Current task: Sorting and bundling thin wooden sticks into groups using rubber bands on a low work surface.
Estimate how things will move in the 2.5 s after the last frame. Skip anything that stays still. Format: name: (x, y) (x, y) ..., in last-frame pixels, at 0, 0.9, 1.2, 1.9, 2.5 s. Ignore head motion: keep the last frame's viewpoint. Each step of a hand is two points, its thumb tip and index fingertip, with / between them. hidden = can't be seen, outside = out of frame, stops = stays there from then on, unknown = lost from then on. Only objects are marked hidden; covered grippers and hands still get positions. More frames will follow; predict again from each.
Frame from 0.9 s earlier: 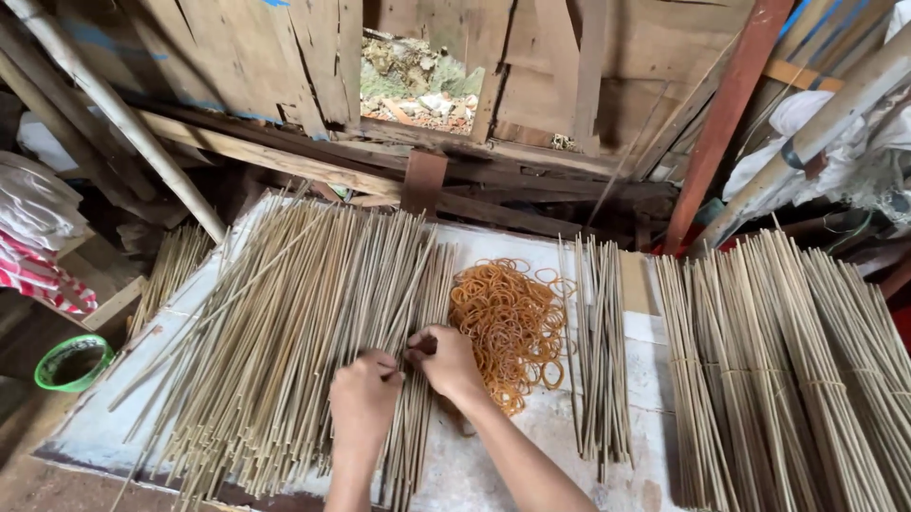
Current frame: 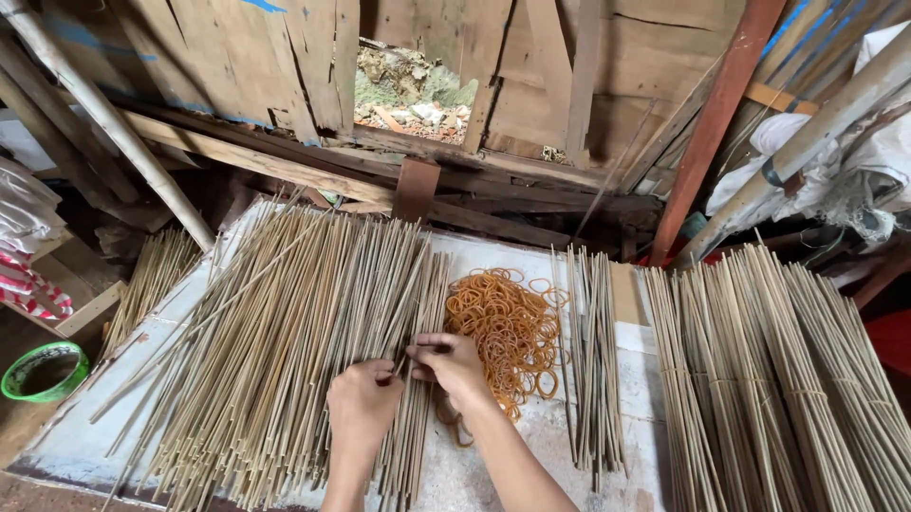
small bunch of thin wooden sticks: (403, 361) (608, 351) (609, 359) hidden hidden
left hand: (386, 384)/(391, 362) (608, 379)/(609, 350) (604, 380)/(612, 352) (397, 368)/(397, 365) (425, 387)/(426, 379)
right hand: (412, 354)/(414, 343) (608, 348)/(614, 332) (612, 348)/(613, 336) (450, 372)/(444, 360) (441, 369)/(441, 359)

